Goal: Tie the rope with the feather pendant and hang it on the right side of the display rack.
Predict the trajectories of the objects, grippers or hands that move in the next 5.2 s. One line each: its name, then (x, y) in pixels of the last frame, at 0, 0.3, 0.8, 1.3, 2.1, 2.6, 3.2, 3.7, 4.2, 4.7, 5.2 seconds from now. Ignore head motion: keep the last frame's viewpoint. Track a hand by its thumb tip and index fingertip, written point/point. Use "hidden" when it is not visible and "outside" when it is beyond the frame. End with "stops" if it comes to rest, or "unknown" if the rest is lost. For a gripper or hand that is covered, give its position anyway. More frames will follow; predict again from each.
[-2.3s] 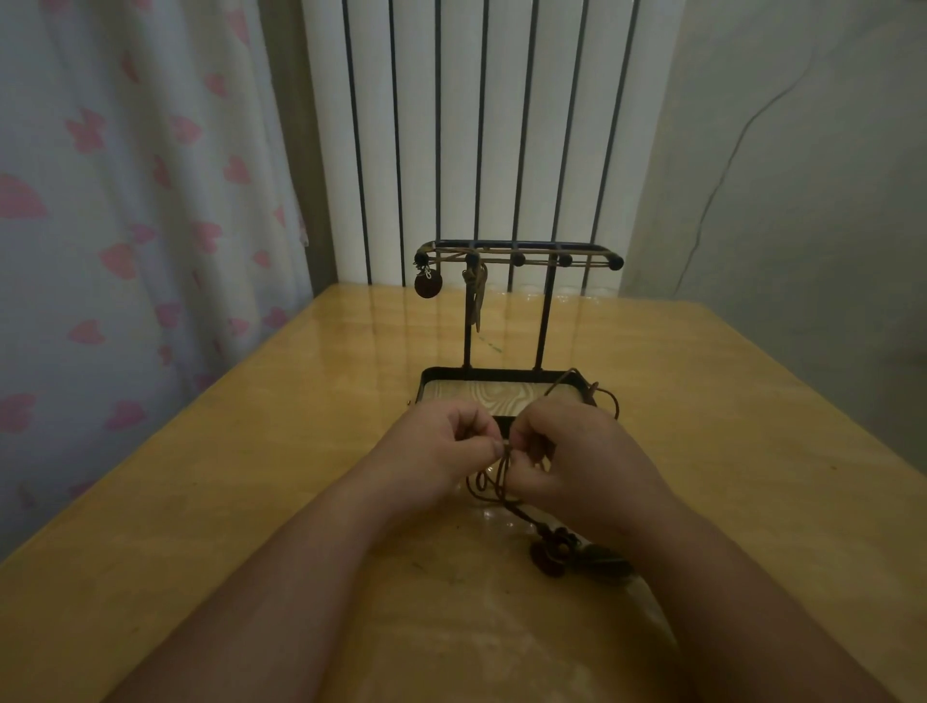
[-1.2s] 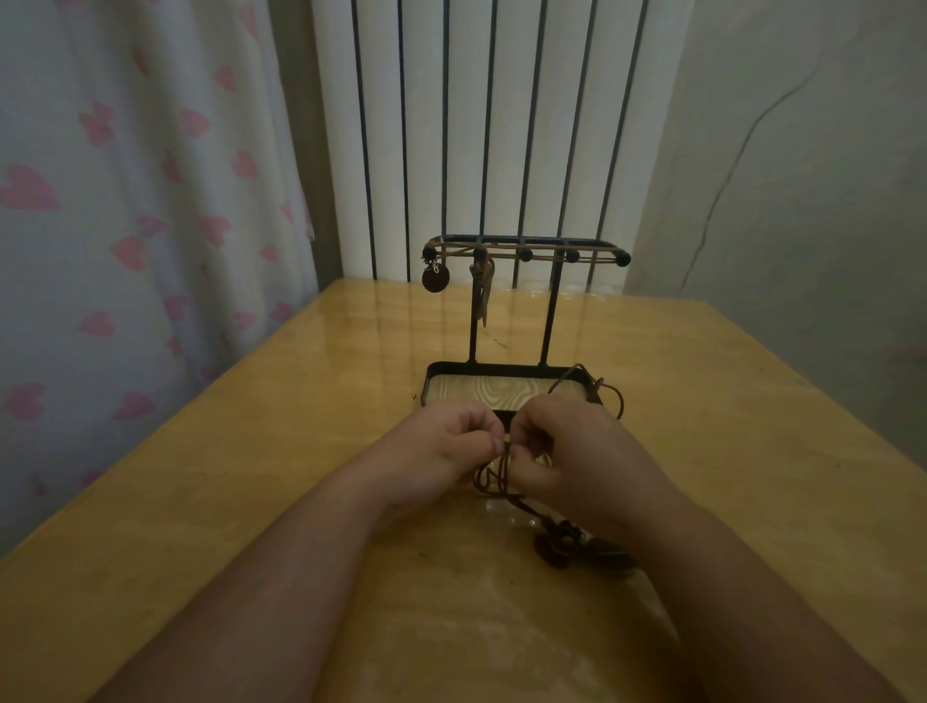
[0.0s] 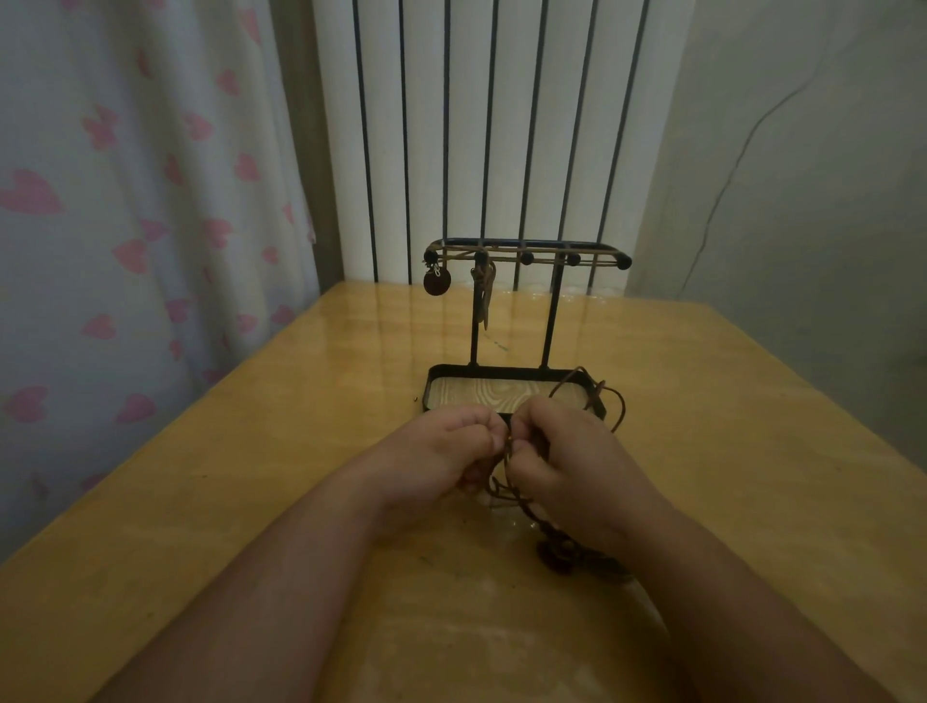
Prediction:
left hand: (500, 443)/(507, 460) (503, 427)/(514, 440) (505, 428)/(510, 445) (506, 436)/(511, 446) (506, 438)/(516, 456) (499, 412)/(515, 428) (509, 420)/(524, 425) (512, 436)/(515, 445) (498, 409)/(519, 419) (509, 429)/(525, 414) (499, 424)/(511, 419)
right hand: (503, 443)/(509, 451) (516, 423)/(514, 433) (511, 440)/(514, 442) (502, 445)/(506, 443) (505, 444)/(510, 445) (524, 418)/(519, 432) (511, 430)/(497, 416) (509, 438)/(504, 435) (522, 424)/(498, 434) (514, 431)/(509, 426) (525, 421)/(526, 420)

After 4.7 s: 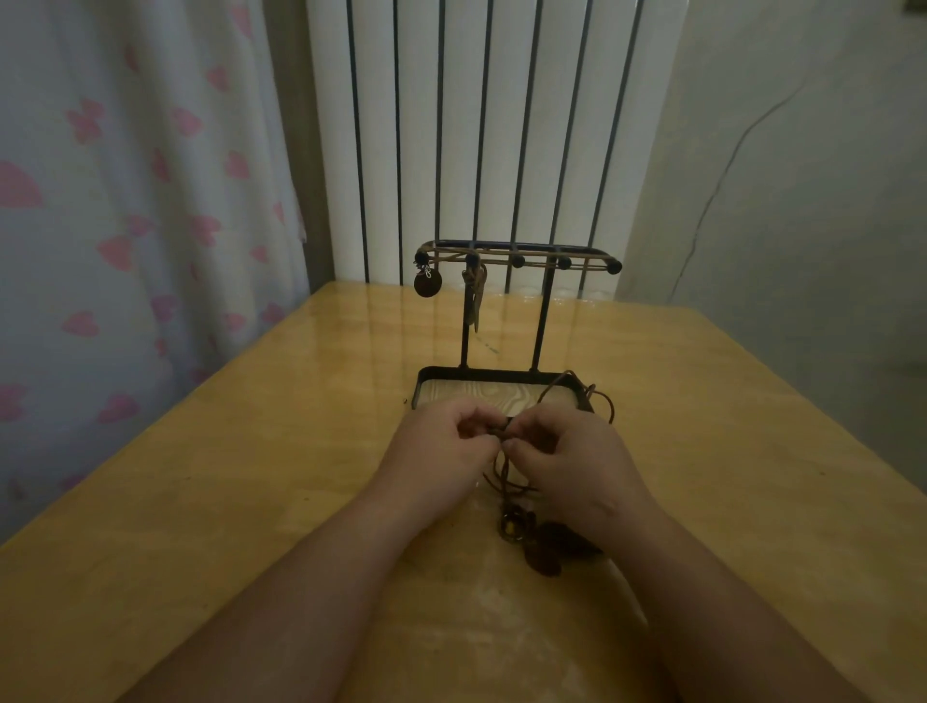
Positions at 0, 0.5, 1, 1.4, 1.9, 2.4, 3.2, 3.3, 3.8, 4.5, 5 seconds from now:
brown cord necklace with feather pendant: (510, 502) (512, 501) (520, 496) (518, 493) (517, 495) (511, 470) (512, 470) (512, 468) (523, 470) (514, 458) (573, 434)
left hand: (499, 432)/(514, 417) (488, 427)/(500, 422) (482, 429)/(498, 427) (506, 424)/(509, 426) (498, 426)/(509, 419) (480, 396)/(496, 408) (516, 431)/(534, 434) (507, 411)/(531, 430) (509, 446)/(529, 438) (501, 415)/(502, 391) (476, 399)/(490, 398)
right hand: (504, 434)/(498, 429) (515, 424)/(515, 423) (508, 434)/(505, 423) (508, 435)/(511, 431) (506, 430)/(495, 421) (535, 410)/(521, 411) (553, 398)/(540, 403) (555, 393)/(541, 394) (569, 387)/(568, 376) (505, 409)/(502, 430) (577, 364)/(553, 377)

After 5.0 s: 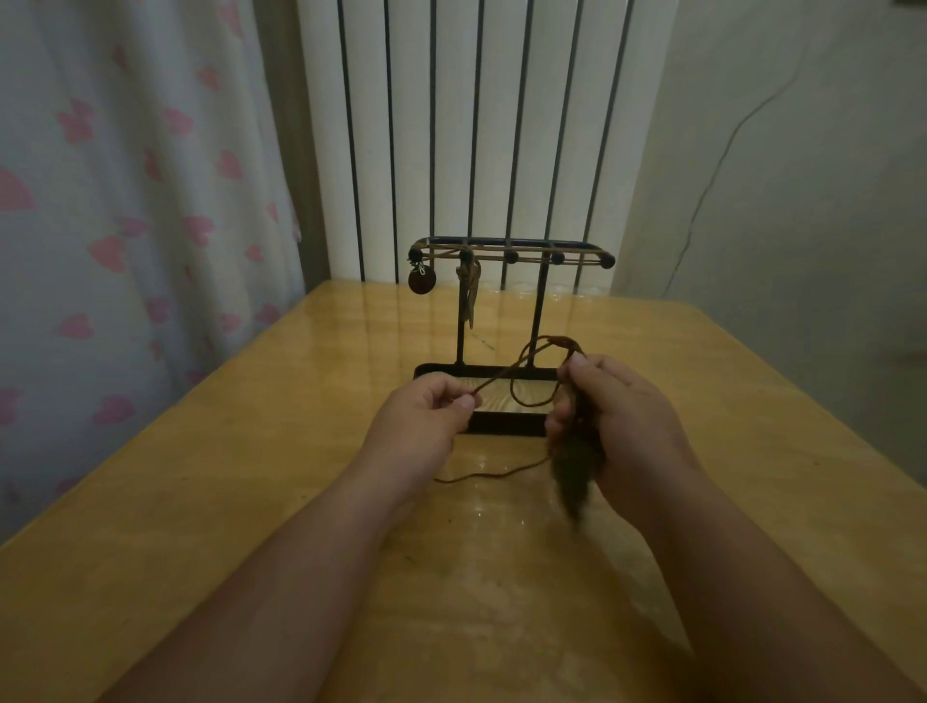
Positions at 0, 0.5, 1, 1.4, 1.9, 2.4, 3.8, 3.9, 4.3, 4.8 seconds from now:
brown cord necklace with feather pendant: (568, 428) (537, 434) (532, 454) (547, 469) (521, 493) (521, 487) (528, 487) (528, 488) (531, 479) (522, 474)
left hand: (471, 395)/(485, 394) (476, 438)/(486, 355) (477, 401)/(494, 390) (484, 402)/(498, 391) (477, 400)/(492, 389) (468, 419)/(480, 408) (497, 425)/(495, 422) (511, 431)/(517, 431) (480, 409)/(499, 419) (443, 410)/(457, 388)
right hand: (571, 358)/(547, 371) (536, 410)/(521, 432) (534, 471)/(541, 487) (553, 454)/(538, 455) (507, 457)/(488, 471) (520, 453)/(503, 457) (522, 438)/(508, 450) (521, 438)/(509, 451) (538, 428)/(514, 444) (517, 450)/(520, 438)

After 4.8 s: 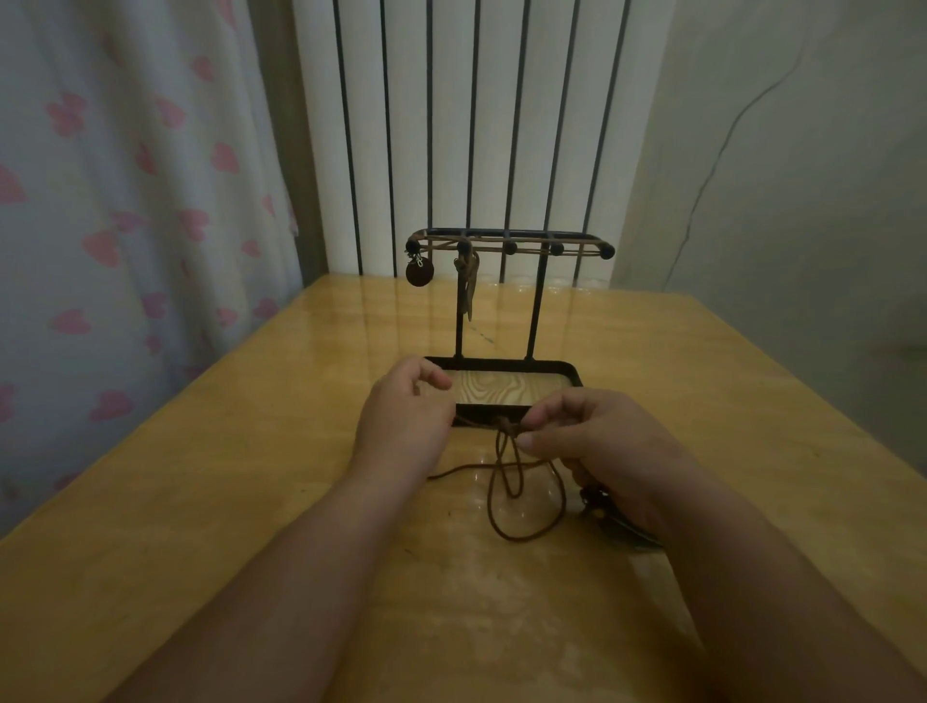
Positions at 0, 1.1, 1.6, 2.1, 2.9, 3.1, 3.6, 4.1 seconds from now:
left hand: (442, 403)/(456, 381) (520, 399)/(525, 399) (476, 393)/(494, 392) (496, 413)/(505, 400) (476, 367)/(477, 375) (498, 411)/(503, 404) (487, 388)/(499, 397) (507, 417)/(515, 409)
right hand: (517, 442)/(519, 430) (542, 411)/(531, 408) (524, 414)/(526, 430) (519, 437)/(516, 423) (519, 420)/(515, 427) (532, 411)/(526, 424) (545, 404)/(528, 423) (537, 401)/(523, 421)

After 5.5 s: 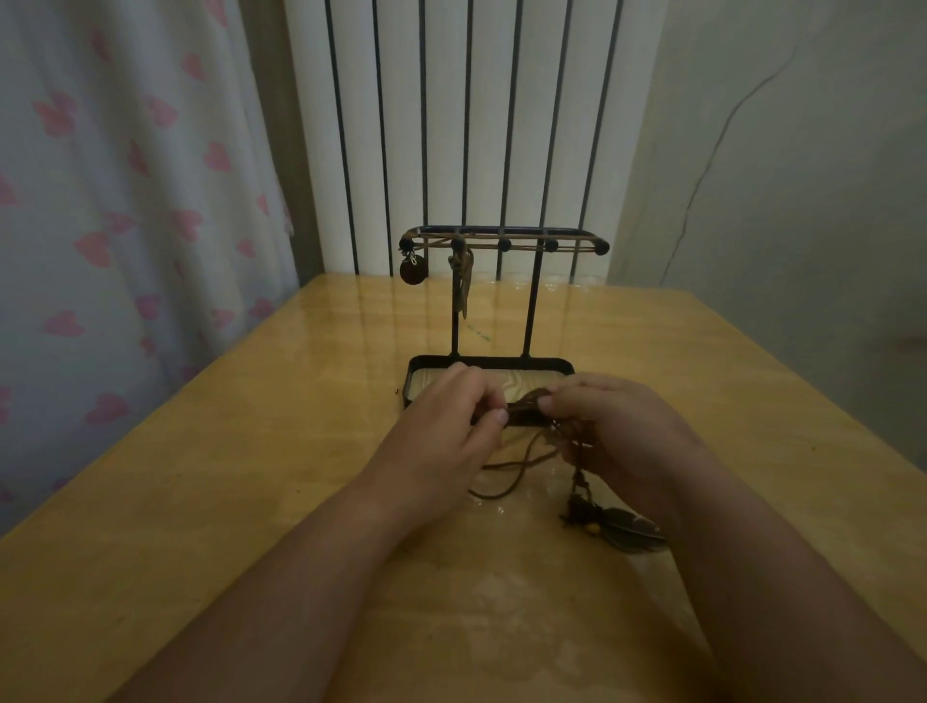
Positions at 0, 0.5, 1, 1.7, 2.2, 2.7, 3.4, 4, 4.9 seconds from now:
brown cord necklace with feather pendant: (545, 455) (527, 441) (520, 429) (515, 447) (508, 434) (509, 444) (502, 433) (498, 434) (486, 435)
left hand: (504, 404)/(509, 413) (480, 382)/(495, 384) (467, 384)/(497, 389) (536, 419)/(525, 391) (452, 347)/(468, 349) (443, 339)/(461, 342) (433, 340)/(452, 341) (425, 337)/(442, 335) (425, 354)/(440, 349)
right hand: (539, 406)/(527, 405) (571, 370)/(567, 362) (641, 337)/(631, 337) (567, 337)/(531, 312) (581, 362)/(574, 346) (488, 419)/(486, 399) (511, 412)/(490, 424) (498, 435)/(486, 440) (503, 453)/(481, 417)

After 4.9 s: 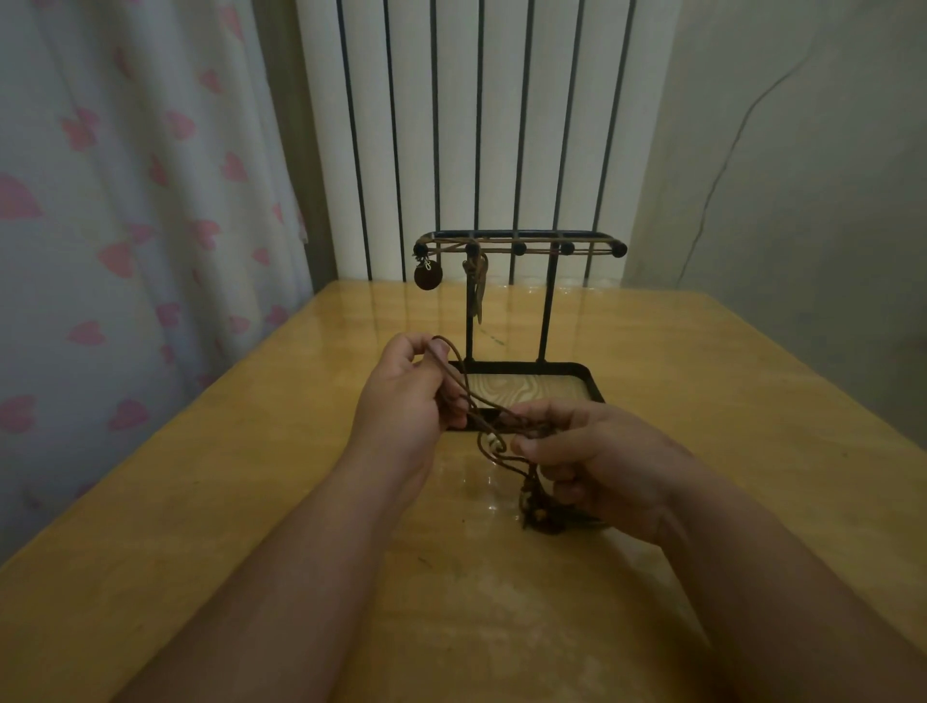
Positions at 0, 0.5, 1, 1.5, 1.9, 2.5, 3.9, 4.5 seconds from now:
brown cord necklace with feather pendant: (503, 442) (501, 441) (505, 441) (515, 444) (524, 460) (516, 455) (543, 446) (568, 385)
left hand: (439, 360)/(454, 355) (444, 346)/(457, 346) (436, 346)/(451, 345) (459, 401)/(439, 339) (523, 404)/(522, 402) (471, 376)/(492, 392) (493, 392)/(503, 401) (379, 352)/(394, 379)
right hand: (520, 461)/(497, 424) (505, 449)/(486, 452) (505, 477)/(501, 455) (512, 443)/(497, 442) (508, 422)/(504, 434) (516, 435)/(506, 433) (549, 422)/(544, 360) (574, 376)/(564, 377)

